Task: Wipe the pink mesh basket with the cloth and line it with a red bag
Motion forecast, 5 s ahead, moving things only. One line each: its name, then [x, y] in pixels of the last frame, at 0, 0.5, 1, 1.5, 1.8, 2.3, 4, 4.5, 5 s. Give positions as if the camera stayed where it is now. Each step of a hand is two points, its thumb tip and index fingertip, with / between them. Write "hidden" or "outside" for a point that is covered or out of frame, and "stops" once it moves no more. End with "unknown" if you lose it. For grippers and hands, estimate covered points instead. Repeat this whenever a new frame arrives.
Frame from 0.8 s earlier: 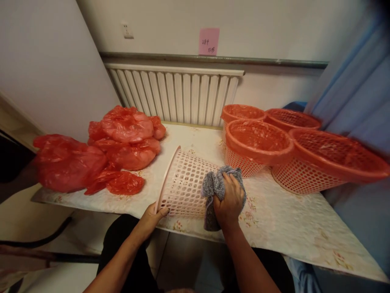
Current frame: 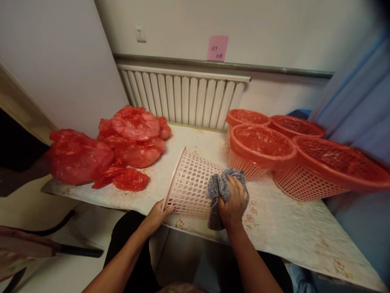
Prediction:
pink mesh basket: [193, 185] [194, 188] [193, 188] [209, 190] [195, 187] [190, 196] [209, 191] stops
gray cloth: [224, 192] [222, 195] [217, 194] [183, 193] [219, 200] [209, 211] [169, 193] [170, 192] [179, 189]
left hand: [176, 205]/[179, 202] [175, 215]/[180, 207] [176, 214]/[181, 207] [175, 210]/[180, 206] [176, 211]/[181, 206] [174, 224]/[181, 219] [177, 226]/[179, 225] unknown
right hand: [222, 192]/[225, 178] [222, 195]/[224, 181] [213, 196]/[216, 181] [177, 211]/[173, 199] [217, 202]/[220, 191] [206, 214]/[209, 199] [168, 206]/[162, 188] [168, 202]/[164, 186] [181, 196]/[179, 178]

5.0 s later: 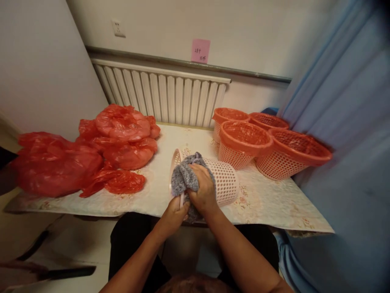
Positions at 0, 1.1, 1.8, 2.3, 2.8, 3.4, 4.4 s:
pink mesh basket: [211, 179] [211, 181] [201, 186] [203, 183] [212, 180] [213, 178] [211, 176]
gray cloth: [189, 178] [182, 182] [200, 174] [232, 183] [187, 190] [191, 178] [189, 191]
left hand: [191, 201]/[193, 195] [188, 213]/[191, 213] [193, 205]/[195, 197] [192, 204]/[196, 197] [193, 219]/[193, 224] [196, 206]/[198, 198] [191, 214]/[195, 213]
right hand: [191, 184]/[188, 168] [180, 193]/[176, 182] [198, 173]/[197, 161] [230, 184]/[236, 174] [184, 202]/[183, 185] [190, 186]/[189, 169] [186, 204]/[186, 185]

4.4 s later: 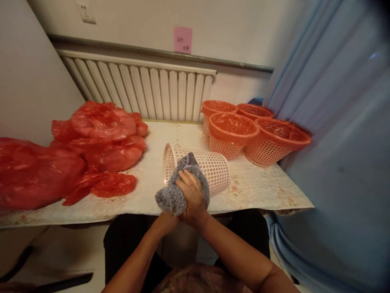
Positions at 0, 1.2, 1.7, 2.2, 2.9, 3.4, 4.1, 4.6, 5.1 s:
pink mesh basket: [202, 169] [196, 175] [202, 168] [202, 170] [195, 172] [200, 168] [202, 169] [194, 173] [196, 168]
gray cloth: [180, 186] [225, 172] [182, 190] [180, 175] [224, 169] [185, 189] [181, 175] [222, 169] [190, 190]
left hand: [184, 208]/[189, 207] [188, 198]/[193, 188] [185, 210]/[188, 205] [190, 212]/[190, 212] [190, 197]/[194, 188] [186, 204]/[187, 199] [188, 198]/[191, 196] [189, 196]/[194, 187] [188, 199]/[191, 192]
right hand: [178, 199]/[176, 181] [225, 173]/[231, 162] [180, 201]/[179, 184] [178, 182]/[176, 167] [226, 168]/[231, 158] [183, 203]/[183, 185] [182, 182]/[179, 166] [222, 170]/[226, 157] [189, 203]/[188, 188]

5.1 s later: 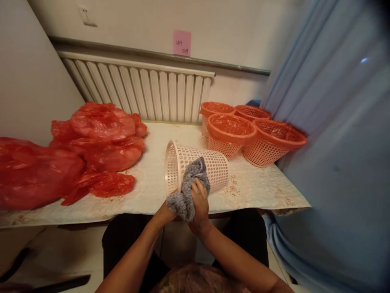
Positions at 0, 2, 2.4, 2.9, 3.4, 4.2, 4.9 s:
gray cloth: [189, 189] [178, 174] [221, 168] [209, 183] [180, 177] [212, 167] [193, 187]
right hand: [187, 201]/[186, 187] [179, 181]/[177, 167] [222, 167]/[224, 158] [206, 193]/[211, 180] [177, 188]/[174, 172] [213, 167]/[210, 157] [190, 200]/[191, 184]

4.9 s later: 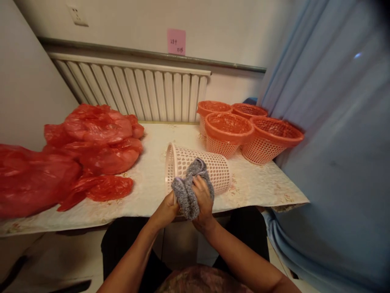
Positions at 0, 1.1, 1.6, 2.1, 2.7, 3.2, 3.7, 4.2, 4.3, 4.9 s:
gray cloth: [191, 188] [208, 165] [212, 183] [178, 182] [183, 176] [225, 175] [182, 189] [177, 174] [178, 175] [223, 167]
left hand: [187, 199]/[189, 188] [186, 192]/[188, 184] [187, 192]/[189, 182] [181, 203]/[187, 193] [188, 197]/[192, 186] [187, 195]/[190, 184] [186, 199]/[189, 187] [186, 207]/[192, 200] [187, 201]/[191, 192] [187, 194]/[189, 182]
right hand: [189, 202]/[190, 185] [209, 165]/[207, 155] [211, 192]/[216, 180] [175, 190]/[172, 176] [184, 182]/[180, 170] [230, 176]/[232, 166] [182, 204]/[181, 187] [173, 183]/[171, 166] [176, 184]/[173, 168] [226, 167]/[228, 157]

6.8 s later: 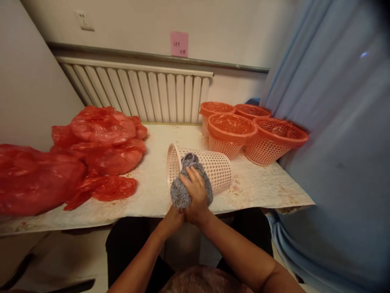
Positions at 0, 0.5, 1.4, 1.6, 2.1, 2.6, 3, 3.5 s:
pink mesh basket: [205, 170] [205, 171] [196, 171] [199, 169] [203, 172] [204, 173] [205, 175] [202, 169]
gray cloth: [188, 182] [190, 181] [209, 185] [193, 190] [180, 175] [180, 178] [179, 179] [175, 170]
left hand: [191, 212]/[195, 208] [195, 202]/[198, 191] [191, 200]/[195, 192] [191, 205]/[195, 196] [190, 209]/[197, 204] unknown
right hand: [182, 194]/[181, 176] [184, 193]/[182, 176] [212, 191]/[211, 182] [195, 198]/[192, 188] [181, 179]/[176, 164] [181, 183]/[175, 167] [179, 185]/[175, 169] [175, 175]/[172, 161]

